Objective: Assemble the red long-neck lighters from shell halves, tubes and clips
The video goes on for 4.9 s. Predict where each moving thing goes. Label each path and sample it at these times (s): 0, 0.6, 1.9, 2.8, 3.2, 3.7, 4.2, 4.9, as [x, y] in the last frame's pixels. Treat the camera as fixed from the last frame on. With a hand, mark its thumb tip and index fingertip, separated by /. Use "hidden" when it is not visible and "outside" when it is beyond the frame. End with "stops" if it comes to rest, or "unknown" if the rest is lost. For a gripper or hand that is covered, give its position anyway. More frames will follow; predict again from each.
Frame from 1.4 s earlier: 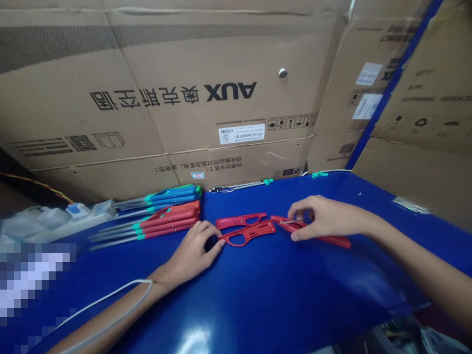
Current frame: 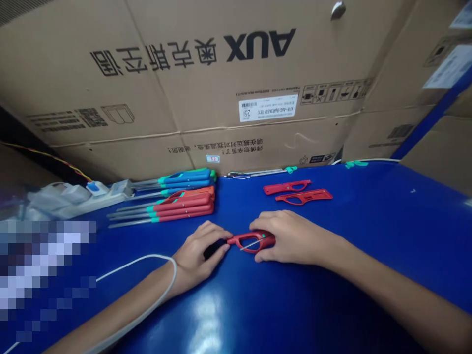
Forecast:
red shell half with green button: [263, 238] [257, 252] [277, 219] [288, 217] stops
red lighter shell half, open side up: [260, 243] [255, 258] [257, 249] [261, 251] [260, 252] [264, 252] [262, 250] [262, 254]
small clear-handled screwdriver: [255, 244] [250, 259] [275, 225] [276, 222] [318, 193] hidden hidden [274, 248]
green plastic trigger clip: [361, 163] [361, 163] [361, 163] [361, 163] [361, 163] [361, 163] [365, 163] [254, 224]
left hand: [227, 245]/[235, 240] [223, 256]/[230, 248] [221, 253]/[225, 250] [223, 253]/[227, 250] [222, 252]/[225, 252] [227, 252]/[231, 248] [226, 253]/[232, 246] [224, 254]/[227, 253]
right hand: [257, 263]/[255, 239] [251, 271]/[254, 256] [265, 228]/[270, 222] [273, 225]/[282, 219] [322, 191]/[322, 193] unknown

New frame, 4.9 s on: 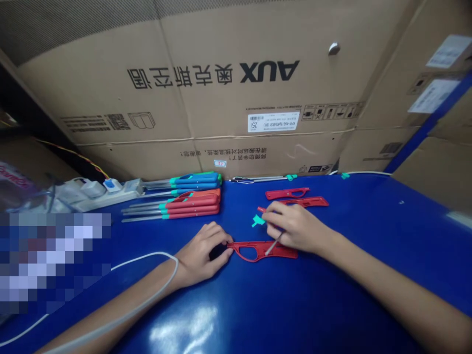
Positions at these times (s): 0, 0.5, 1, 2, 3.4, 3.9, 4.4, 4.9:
red lighter shell half, open side up: [264, 250] [258, 249] [256, 253] [262, 248] [254, 253] stops
small clear-handled screwdriver: [275, 243] [278, 261] [269, 270] [272, 227] [277, 219] stops
green plastic trigger clip: [258, 221] [257, 232] [247, 246] [231, 244] [248, 246] stops
left hand: [230, 247]/[233, 247] [226, 248]/[229, 246] [237, 256]/[243, 239] [237, 257]/[231, 250] [237, 257]/[242, 249] stops
right hand: [271, 221]/[265, 224] [272, 235]/[264, 239] [262, 243]/[252, 243] [280, 229]/[273, 229] [257, 250]/[253, 252] stops

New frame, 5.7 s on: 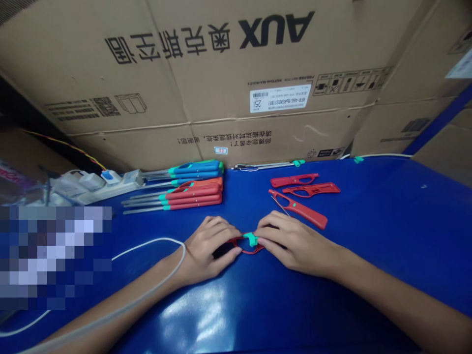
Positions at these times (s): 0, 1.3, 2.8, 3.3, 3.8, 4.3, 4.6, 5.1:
metal lighter tube with wires: [268, 165] [268, 165] [268, 165] [268, 165] [268, 165] [268, 167] [266, 168] [269, 176]
right hand: [262, 242]/[254, 241] [265, 240]/[261, 244] [265, 240]/[259, 243] [264, 241]/[260, 245] [263, 238]/[257, 238] [265, 170]/[264, 167] [261, 175]/[261, 167] [280, 180]/[268, 178]

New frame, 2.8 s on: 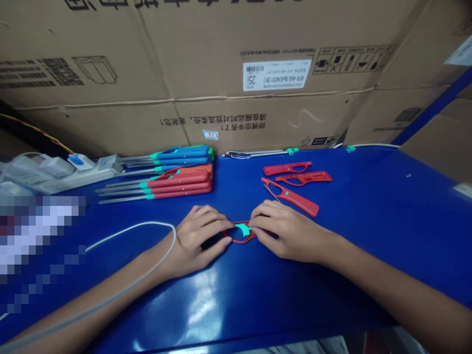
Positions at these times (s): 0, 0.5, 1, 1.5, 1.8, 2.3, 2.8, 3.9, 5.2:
metal lighter tube with wires: [262, 153] [262, 153] [262, 153] [260, 154] [258, 155] [261, 164] [261, 175] [230, 213] [227, 224]
left hand: [229, 238]/[237, 228] [229, 238]/[236, 228] [228, 239]/[237, 229] [228, 240]/[236, 230] [228, 240]/[235, 230] [228, 238]/[237, 229] [228, 238]/[238, 228] [215, 224]/[223, 216] [219, 227]/[227, 227]
right hand: [256, 229]/[249, 233] [255, 230]/[250, 235] [254, 228]/[247, 227] [258, 158]/[256, 154] [253, 163]/[253, 155] [272, 168]/[260, 165] [273, 178]/[258, 175] [247, 217]/[233, 214] [243, 225]/[234, 226]

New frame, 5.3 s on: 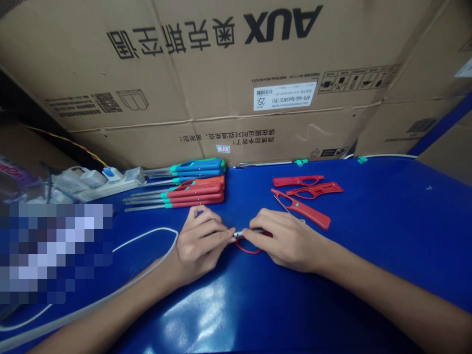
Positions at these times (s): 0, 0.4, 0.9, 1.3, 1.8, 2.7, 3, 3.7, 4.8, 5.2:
metal lighter tube with wires: [240, 233] [243, 222] [278, 176] [285, 181] [262, 199] [240, 222] [234, 220] [229, 222] [229, 234] [230, 232]
left hand: [232, 236]/[240, 237] [234, 235]/[239, 221] [229, 230]/[228, 199] [231, 234]/[239, 221] [235, 235]/[241, 233] [230, 231]/[235, 222] [226, 229]/[230, 226] [219, 229]/[223, 227] [232, 238]/[236, 236] [232, 237]/[239, 231]
right hand: [255, 236]/[247, 237] [261, 225]/[248, 225] [285, 182]/[274, 175] [285, 181]/[283, 173] [268, 198]/[265, 192] [250, 219]/[253, 216] [261, 199]/[263, 204] [269, 220]/[259, 217] [273, 237]/[268, 238] [272, 236]/[266, 240]

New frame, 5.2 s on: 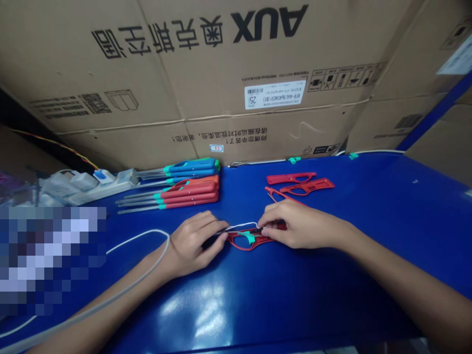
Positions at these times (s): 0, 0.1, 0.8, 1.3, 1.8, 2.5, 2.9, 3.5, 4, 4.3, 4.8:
metal lighter tube with wires: [223, 230] [223, 230] [229, 232] [228, 235] [235, 233] [231, 235] stops
left hand: [225, 235]/[233, 229] [225, 234]/[233, 226] [227, 234]/[234, 231] [229, 237]/[235, 234] [234, 240]/[242, 235] [238, 233]/[239, 238] stops
right hand: [265, 232]/[260, 237] [265, 232]/[259, 235] [269, 233]/[265, 237] [271, 236]/[266, 241] [271, 234]/[266, 241] [273, 237]/[270, 243] [272, 237]/[270, 244] [267, 241]/[268, 247] [264, 241]/[264, 244] stops

